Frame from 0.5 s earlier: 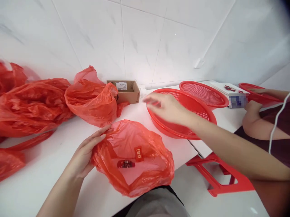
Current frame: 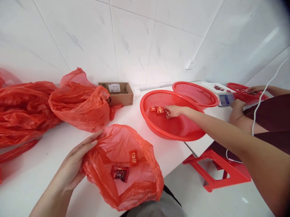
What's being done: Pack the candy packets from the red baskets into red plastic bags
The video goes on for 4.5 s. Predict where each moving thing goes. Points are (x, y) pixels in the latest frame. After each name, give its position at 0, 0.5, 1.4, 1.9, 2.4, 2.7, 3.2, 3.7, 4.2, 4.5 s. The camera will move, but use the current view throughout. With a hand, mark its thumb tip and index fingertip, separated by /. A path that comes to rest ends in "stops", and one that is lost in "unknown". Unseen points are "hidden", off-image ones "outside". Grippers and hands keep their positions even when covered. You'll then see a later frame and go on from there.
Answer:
red plastic bag: (123, 167) (122, 166) (120, 165) (118, 166) (117, 165) (118, 166) (119, 167) (121, 172) (120, 174) (120, 178)
red packet with white flower pattern: (167, 112) (159, 109) (115, 158) stops
red and gold candy packet: (159, 110) (159, 110) (159, 110) (159, 110) (165, 118) (161, 111) (140, 127) (120, 154) (119, 143) (110, 141)
left hand: (100, 142)/(102, 132) (97, 140)/(98, 131) (95, 149)/(100, 133) (95, 147)/(99, 133) (97, 145)/(100, 133) (97, 145)/(100, 133) (97, 147)/(100, 133) (96, 148)/(100, 133) (100, 148)/(106, 136) (109, 150)/(115, 143)
right hand: (166, 117)/(164, 112) (161, 104)/(163, 109) (126, 133)/(119, 134) (162, 116)/(160, 108) (164, 122)/(160, 116) (159, 107)/(158, 106) (139, 125)/(132, 120) (118, 145)/(111, 141) (120, 140)/(117, 139) (108, 139)/(109, 137)

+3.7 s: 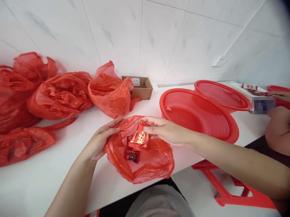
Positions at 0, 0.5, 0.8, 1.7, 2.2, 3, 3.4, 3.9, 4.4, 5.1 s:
red and gold candy packet: (140, 138) (141, 128) (132, 126) (133, 128) (131, 126) (133, 126) (133, 127) (132, 127) (131, 127) (138, 130)
left hand: (122, 129)/(124, 118) (126, 129)/(129, 121) (133, 133)/(137, 128) (130, 128)/(132, 128) (128, 127)/(130, 129) (134, 132)/(136, 127) (134, 132)/(131, 126) (128, 126)/(132, 128) (130, 128)/(134, 128) (136, 140)/(140, 132)
right hand: (142, 129)/(136, 125) (144, 124)/(142, 123) (134, 123)/(134, 121) (134, 126)/(131, 128) (138, 121)/(133, 129) (134, 126)/(137, 130) (136, 129)/(134, 122) (141, 124)/(135, 122) (136, 125)/(137, 130) (140, 120)/(144, 129)

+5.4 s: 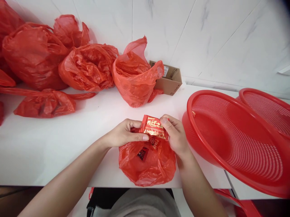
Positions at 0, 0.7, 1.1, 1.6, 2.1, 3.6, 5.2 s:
red plastic bag: (147, 159) (147, 159) (149, 151) (152, 148) (150, 149) (149, 157) (103, 193)
red and gold candy packet: (154, 127) (154, 128) (146, 134) (135, 142) (135, 142) (135, 142) hidden
small orange-red candy packet: (193, 113) (193, 113) (193, 113) (193, 113) (197, 117) (145, 154) hidden
left hand: (151, 139)/(157, 134) (150, 139)/(156, 131) (138, 123)/(144, 113) (139, 122)/(143, 109) (141, 124)/(143, 110) (113, 143)/(112, 128) unknown
right hand: (161, 118)/(165, 131) (162, 118)/(164, 130) (149, 135)/(144, 132) (220, 107)/(213, 102) (197, 119)/(196, 117) (199, 195)/(189, 186) unknown

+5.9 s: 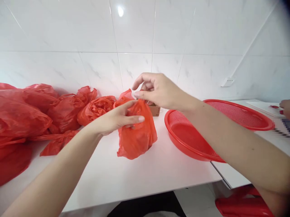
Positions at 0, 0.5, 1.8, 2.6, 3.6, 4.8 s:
red plastic bag: (136, 131) (133, 146) (133, 138) (138, 145) (135, 150) (71, 160)
left hand: (144, 117)/(144, 109) (142, 109)/(137, 121) (121, 130)/(125, 135) (131, 136)/(134, 135) (115, 156)/(114, 168) (76, 153)/(78, 150)
right hand: (136, 93)/(135, 90) (146, 117)/(143, 111) (146, 122)/(146, 125) (143, 132)/(144, 134) (148, 128)/(150, 132) (148, 129)/(149, 130)

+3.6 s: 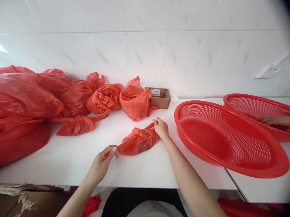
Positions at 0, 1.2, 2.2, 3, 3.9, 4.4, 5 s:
red plastic bag: (138, 142) (75, 144) (78, 130) (119, 146) (133, 149) (133, 149) (97, 131)
small knotted red plastic bag: (76, 126) (76, 126) (84, 123) (121, 138) (138, 142) (137, 143) (105, 124)
left hand: (117, 146)/(116, 157) (79, 139)/(83, 136) (83, 119)/(83, 116) (106, 142)/(118, 135) (126, 140)/(129, 138) (128, 142)/(137, 134) (93, 123)/(100, 120)
right hand: (154, 120)/(156, 125) (155, 122)/(155, 123) (154, 122)/(155, 122) (138, 130)/(136, 129) (139, 137)/(135, 130) (143, 136)/(137, 134) (140, 134)/(140, 134)

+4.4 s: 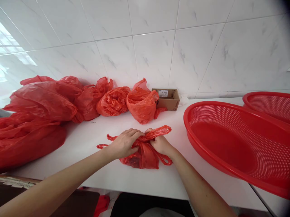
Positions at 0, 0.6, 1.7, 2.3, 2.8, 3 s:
red plastic bag: (140, 154) (105, 134) hidden hidden hidden hidden
small knotted red plastic bag: (144, 148) (112, 128) hidden hidden hidden hidden
red plastic basket: (239, 146) (239, 146) (239, 146) (261, 140) outside outside
red plastic basket: (269, 107) (269, 107) (269, 107) outside (218, 107) (182, 121)
left hand: (135, 146)/(144, 137) (101, 126)/(107, 123) unknown
right hand: (150, 140)/(144, 138) (147, 137)/(147, 138) outside outside outside (258, 154)/(264, 154)

